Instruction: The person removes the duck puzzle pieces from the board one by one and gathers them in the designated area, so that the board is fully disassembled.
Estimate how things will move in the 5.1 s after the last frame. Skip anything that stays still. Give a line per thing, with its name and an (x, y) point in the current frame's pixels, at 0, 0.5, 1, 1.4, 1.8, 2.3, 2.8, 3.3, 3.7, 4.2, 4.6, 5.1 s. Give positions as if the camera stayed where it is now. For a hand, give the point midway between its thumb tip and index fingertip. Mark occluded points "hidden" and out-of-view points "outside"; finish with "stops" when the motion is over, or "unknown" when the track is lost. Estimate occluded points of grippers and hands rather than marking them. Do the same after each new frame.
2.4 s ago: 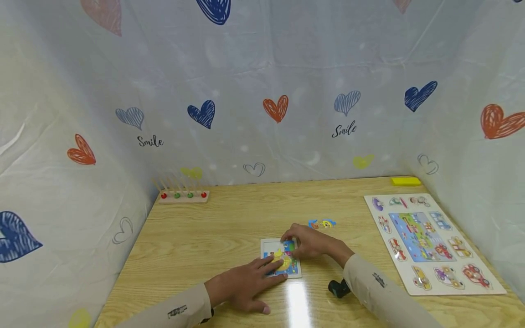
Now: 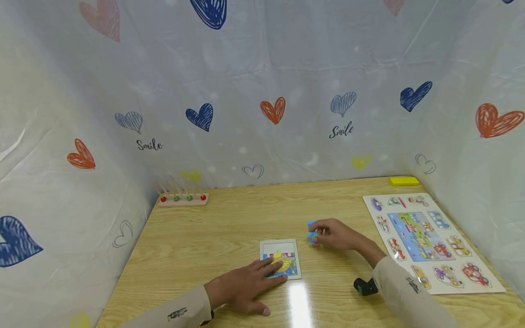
blue corner puzzle piece: (313, 237) (331, 232) (339, 227) (344, 225) (344, 224) (342, 223) stops
right hand: (310, 236) (329, 231) (338, 226) (343, 222) (343, 223) (340, 224) (340, 225) (340, 224) (341, 223) (334, 221) (323, 224) (302, 232)

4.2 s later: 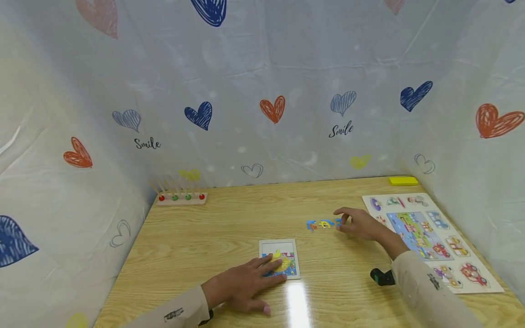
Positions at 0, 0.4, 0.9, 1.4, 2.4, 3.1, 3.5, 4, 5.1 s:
blue and orange edge puzzle piece: (267, 255) (267, 255) (267, 255) (267, 255) (267, 255) (266, 258) (266, 258) (267, 257) (272, 242)
right hand: (334, 221) (322, 224) (301, 232) (278, 247) (272, 258) (272, 260) (271, 260) (269, 259) (270, 246)

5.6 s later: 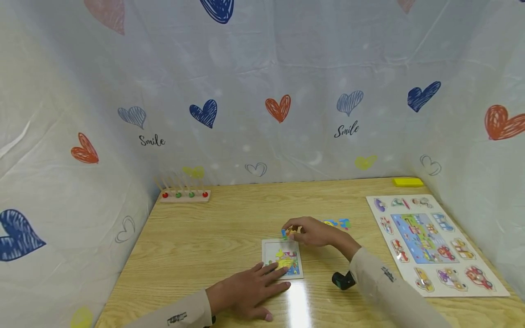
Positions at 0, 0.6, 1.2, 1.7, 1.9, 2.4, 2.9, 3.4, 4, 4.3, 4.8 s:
blue and orange edge puzzle piece: (289, 232) (302, 235) (313, 239) stops
right hand: (284, 235) (299, 236) (310, 239) (316, 241) (317, 243) (316, 244) (317, 243) (318, 243) (317, 242) (317, 242) (311, 240)

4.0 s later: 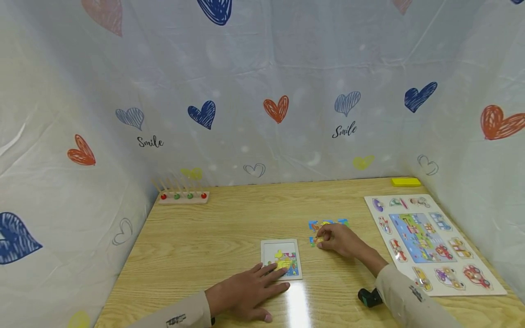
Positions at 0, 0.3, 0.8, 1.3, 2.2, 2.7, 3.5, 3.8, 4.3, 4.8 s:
yellow duck body puzzle piece: (280, 256) (280, 256) (280, 256) (280, 256) (280, 257) (280, 256) (280, 254) (281, 251) (284, 251) (293, 243)
right hand: (316, 242) (316, 242) (310, 241) (290, 249) (281, 257) (282, 257) (278, 256) (278, 252) (283, 253) (290, 244)

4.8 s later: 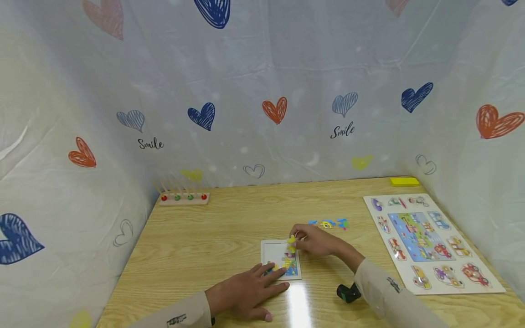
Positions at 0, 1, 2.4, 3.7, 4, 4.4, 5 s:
yellow duck body puzzle piece: (292, 242) (313, 237) (333, 241) (330, 238) stops
right hand: (289, 244) (311, 237) (329, 242) (330, 243) (331, 243) (331, 242) (321, 243)

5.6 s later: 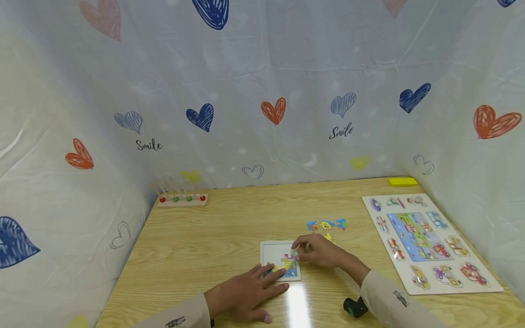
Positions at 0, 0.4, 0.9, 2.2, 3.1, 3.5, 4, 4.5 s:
pink and yellow edge puzzle piece: (290, 258) (290, 257) (291, 258) (291, 258) (291, 252) (299, 242) (307, 237) (322, 239)
right hand: (292, 255) (286, 260) (285, 263) (284, 260) (288, 252) (293, 244) (304, 238) (319, 240)

